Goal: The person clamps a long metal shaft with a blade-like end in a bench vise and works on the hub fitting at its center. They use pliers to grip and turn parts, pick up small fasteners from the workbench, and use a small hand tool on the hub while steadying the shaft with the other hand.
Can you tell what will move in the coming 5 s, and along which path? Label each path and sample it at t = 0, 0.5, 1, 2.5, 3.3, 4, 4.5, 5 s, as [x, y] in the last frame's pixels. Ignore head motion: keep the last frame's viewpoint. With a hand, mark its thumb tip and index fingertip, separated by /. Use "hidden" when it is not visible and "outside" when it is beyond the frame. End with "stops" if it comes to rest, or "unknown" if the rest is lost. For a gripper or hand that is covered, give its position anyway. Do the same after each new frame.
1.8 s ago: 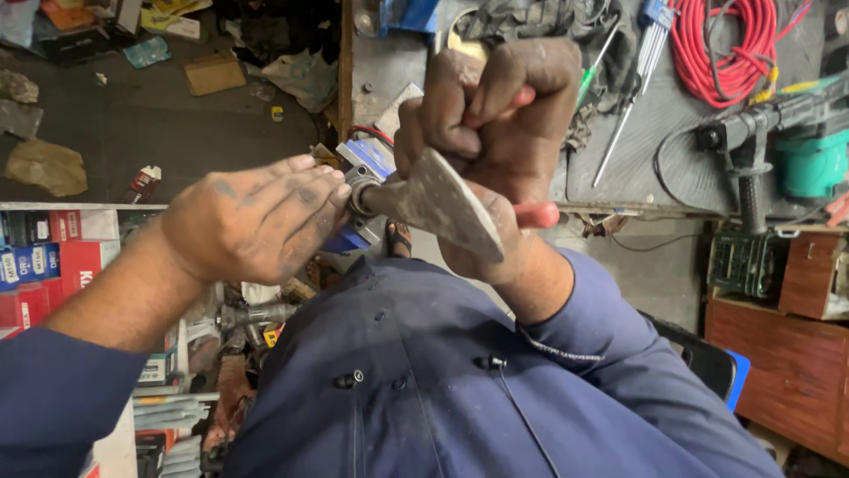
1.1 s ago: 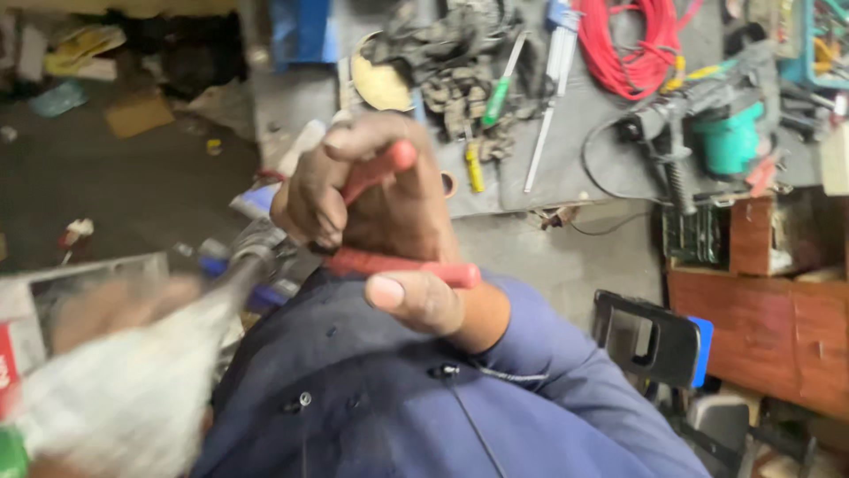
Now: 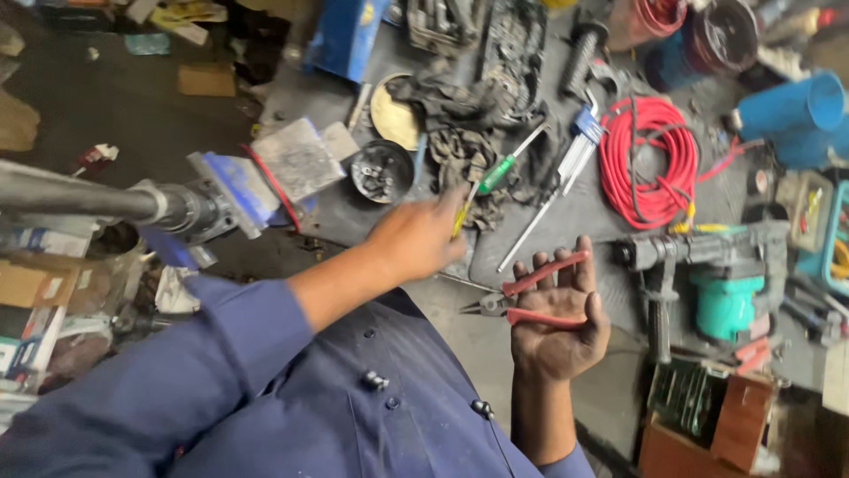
red-handled pliers: [531, 297] [341, 216] [196, 194] [113, 175] [79, 171] [88, 170] [98, 174] [99, 187]
small yellow screwdriver: [463, 212] outside outside outside outside outside outside outside
left hand: [458, 240]/[459, 186] [152, 311]/[168, 289] [103, 256]/[65, 258] [75, 273]/[84, 238] [81, 271]/[86, 235] [93, 268]/[88, 251] [86, 269]/[87, 252] [109, 263]/[115, 252]
right hand: [595, 300]/[584, 239] [421, 283]/[439, 108] [191, 270]/[283, 118] [193, 229]/[213, 154] [138, 211]/[175, 156] [154, 211]/[181, 157] [164, 214]/[192, 166] [140, 298]/[196, 158]

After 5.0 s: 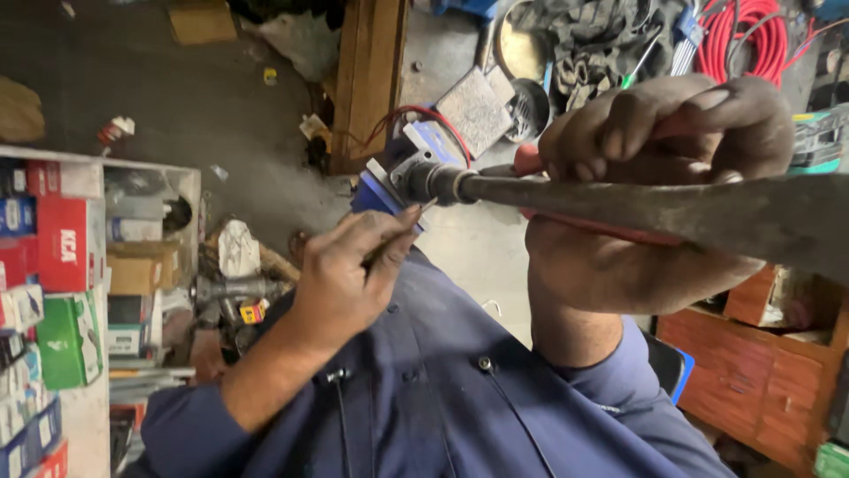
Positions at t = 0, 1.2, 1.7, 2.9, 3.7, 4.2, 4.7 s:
small yellow screwdriver: [387, 242] [376, 241] [382, 238] [377, 237] [393, 241] [406, 218] [391, 224]
left hand: [413, 235]/[409, 225] [402, 236]/[398, 218] [409, 232]/[400, 222] [405, 221]/[400, 216] [415, 233]/[408, 229] [433, 195]/[429, 177] [405, 228]/[399, 213]
right hand: [779, 251]/[683, 138] [750, 199]/[687, 141] [748, 205]/[687, 143] [767, 205]/[670, 130] [772, 197]/[675, 135] [767, 227]/[677, 142] [745, 206]/[677, 145]

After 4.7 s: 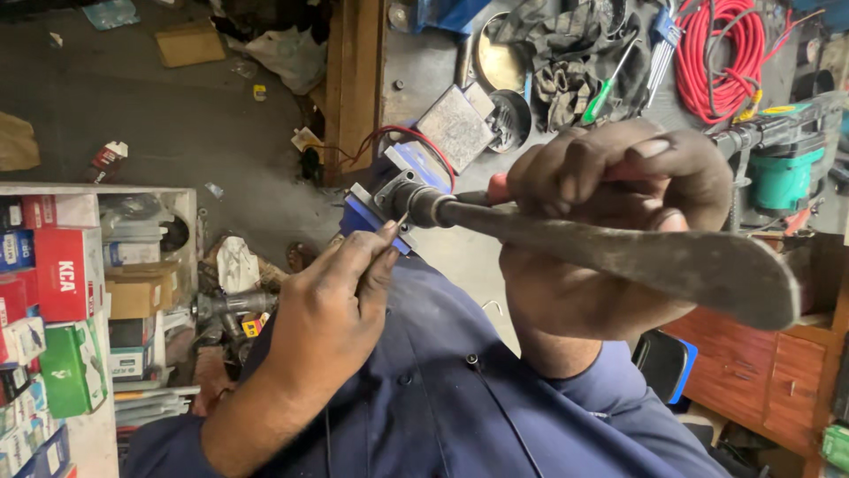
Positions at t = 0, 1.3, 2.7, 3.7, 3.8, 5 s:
red-handled pliers: [507, 191] [503, 192] [505, 193] [514, 224] [520, 226] [574, 217]
small yellow screwdriver: [379, 250] [367, 272] [370, 268] [381, 264] [382, 260] [385, 273]
left hand: [394, 253]/[387, 239] [394, 261]/[387, 247] [400, 255]/[391, 244] [404, 248]/[396, 241] [404, 243]/[398, 230] [400, 274]/[399, 252]
right hand: [698, 234]/[636, 175] [701, 222]/[645, 167] [699, 225]/[643, 169] [707, 275]/[627, 175] [710, 255]/[624, 171] [670, 224]/[595, 171]

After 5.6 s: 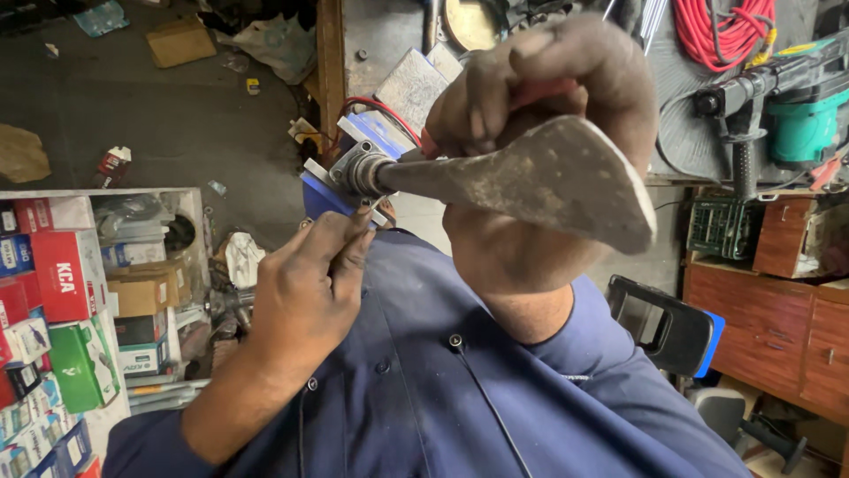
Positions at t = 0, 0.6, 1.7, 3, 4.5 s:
red-handled pliers: [484, 139] [473, 170] [485, 194] [465, 118] [431, 139]
right hand: [604, 115]/[530, 92] [587, 174]/[515, 95] [537, 146]/[518, 68] [520, 214]/[495, 23] [649, 125]/[585, 96]

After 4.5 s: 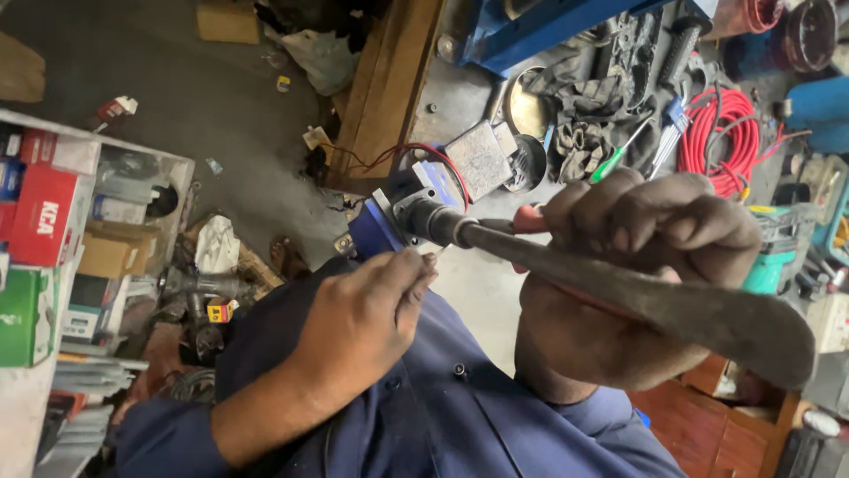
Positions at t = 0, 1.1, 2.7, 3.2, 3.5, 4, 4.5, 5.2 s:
red-handled pliers: [533, 232] [520, 253] [567, 208] [588, 244] [601, 265] [623, 300] [635, 313] [613, 318]
small yellow screwdriver: [411, 276] [430, 207] [396, 206] [379, 230] [368, 246] [347, 276] [349, 271] [387, 261]
left hand: [426, 278]/[422, 266] [397, 212]/[427, 209] [382, 215]/[399, 203] unknown
right hand: [732, 289]/[673, 243] [593, 250]/[622, 259] [654, 349]/[663, 283] unknown

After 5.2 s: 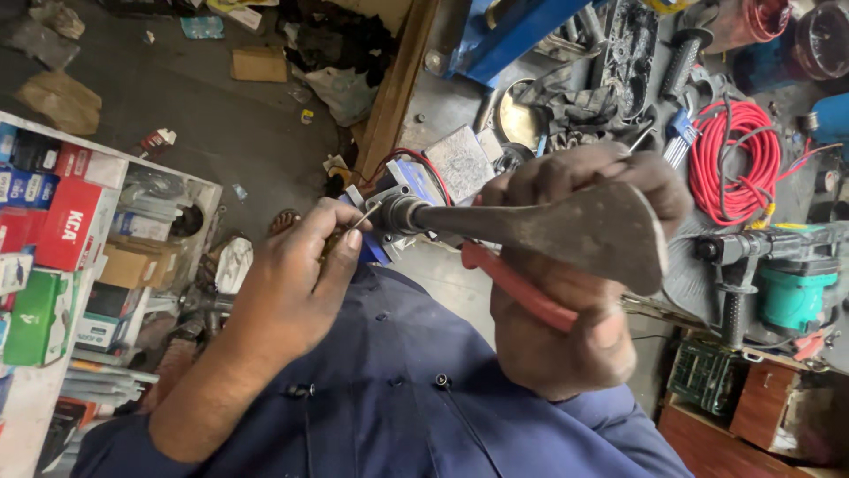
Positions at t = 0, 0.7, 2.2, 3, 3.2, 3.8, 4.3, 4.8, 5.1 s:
red-handled pliers: [501, 259] [550, 246] [500, 208] [520, 185] [523, 159] [554, 201] [537, 214] [515, 249] [481, 262]
small yellow screwdriver: [340, 239] [333, 234] [359, 265] [350, 260] [340, 254] [346, 242] [335, 249] [324, 244] [320, 240]
left hand: [356, 234]/[354, 225] [350, 235]/[356, 225] [366, 275]/[367, 247] [361, 265]/[363, 239] [359, 255]/[360, 227] [372, 240]/[390, 200] [366, 242]/[387, 203] [361, 239]/[382, 206] [356, 236]/[380, 204]
right hand: [602, 317]/[610, 192] [623, 289]/[604, 194] [600, 258]/[599, 213] [603, 234]/[551, 142] [593, 207]/[539, 41] [621, 227]/[608, 108] [615, 244]/[641, 166] [548, 310]/[629, 233] [560, 263]/[565, 238]

